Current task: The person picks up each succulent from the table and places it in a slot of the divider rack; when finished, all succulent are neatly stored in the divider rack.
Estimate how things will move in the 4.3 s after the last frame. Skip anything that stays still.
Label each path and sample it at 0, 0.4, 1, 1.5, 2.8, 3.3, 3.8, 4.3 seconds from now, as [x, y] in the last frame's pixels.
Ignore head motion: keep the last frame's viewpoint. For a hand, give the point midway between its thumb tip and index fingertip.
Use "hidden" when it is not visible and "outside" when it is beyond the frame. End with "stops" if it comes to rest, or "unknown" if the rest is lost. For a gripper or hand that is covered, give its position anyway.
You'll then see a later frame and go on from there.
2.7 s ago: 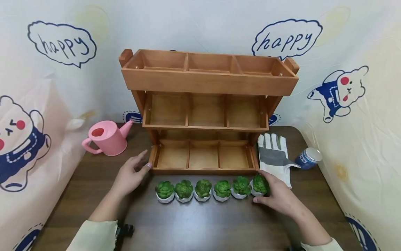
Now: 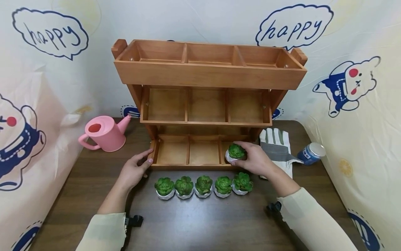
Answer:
right hand: [227, 153] [224, 154] [224, 155] [226, 155] [235, 169] [233, 177] [233, 183] [233, 184]

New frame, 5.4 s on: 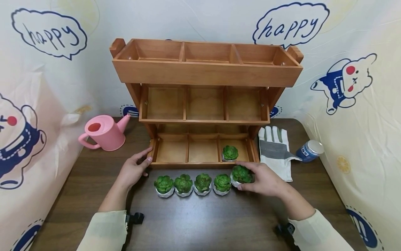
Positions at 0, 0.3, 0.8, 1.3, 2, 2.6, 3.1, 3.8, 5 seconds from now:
green succulent in white pot: [241, 176] [240, 174] [236, 169] [228, 165] [219, 160] [212, 155] [205, 152] [199, 152] [197, 154]
right hand: [230, 175] [230, 173] [227, 168] [218, 164] [208, 158] [201, 153] [195, 150] [189, 151] [193, 153]

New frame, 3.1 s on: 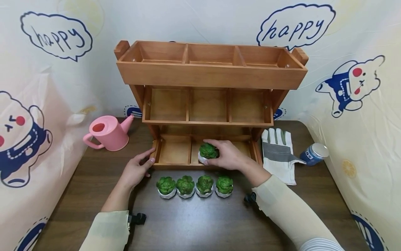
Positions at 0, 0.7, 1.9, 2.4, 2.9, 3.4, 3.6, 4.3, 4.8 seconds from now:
green succulent in white pot: [208, 153] [202, 154] [200, 156] stops
right hand: [198, 152] [192, 152] [196, 155] [199, 156] [207, 160] [212, 172] [215, 176] [217, 186] [217, 188]

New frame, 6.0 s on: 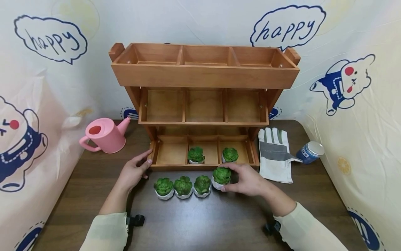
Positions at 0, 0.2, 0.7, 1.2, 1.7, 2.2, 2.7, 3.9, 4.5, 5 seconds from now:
green succulent in white pot: [221, 178] [220, 174] [214, 166] [205, 159] [194, 154] [186, 151] [178, 153] [172, 157] stops
right hand: [214, 178] [213, 175] [208, 167] [198, 160] [187, 154] [179, 152] [170, 154] [166, 157] [168, 152] [174, 152]

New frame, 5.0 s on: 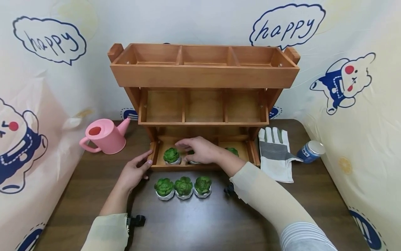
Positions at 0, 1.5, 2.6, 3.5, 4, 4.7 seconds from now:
green succulent in white pot: [202, 187] [202, 187] [203, 187] [206, 182] [210, 176] [226, 157]
right hand: [174, 152] [188, 177] [197, 186] [200, 181] [204, 174] [220, 158]

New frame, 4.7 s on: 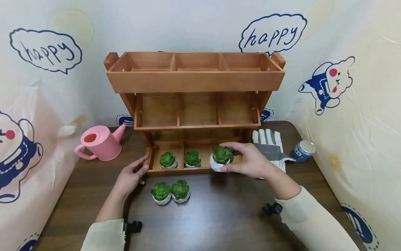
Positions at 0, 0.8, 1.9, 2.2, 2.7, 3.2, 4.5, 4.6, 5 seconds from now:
green succulent in white pot: [221, 158] [230, 136] [234, 112] [231, 114] stops
right hand: [215, 159] [224, 136] [229, 112] [227, 113] [226, 115] [229, 115] [218, 141] [216, 142] [208, 151]

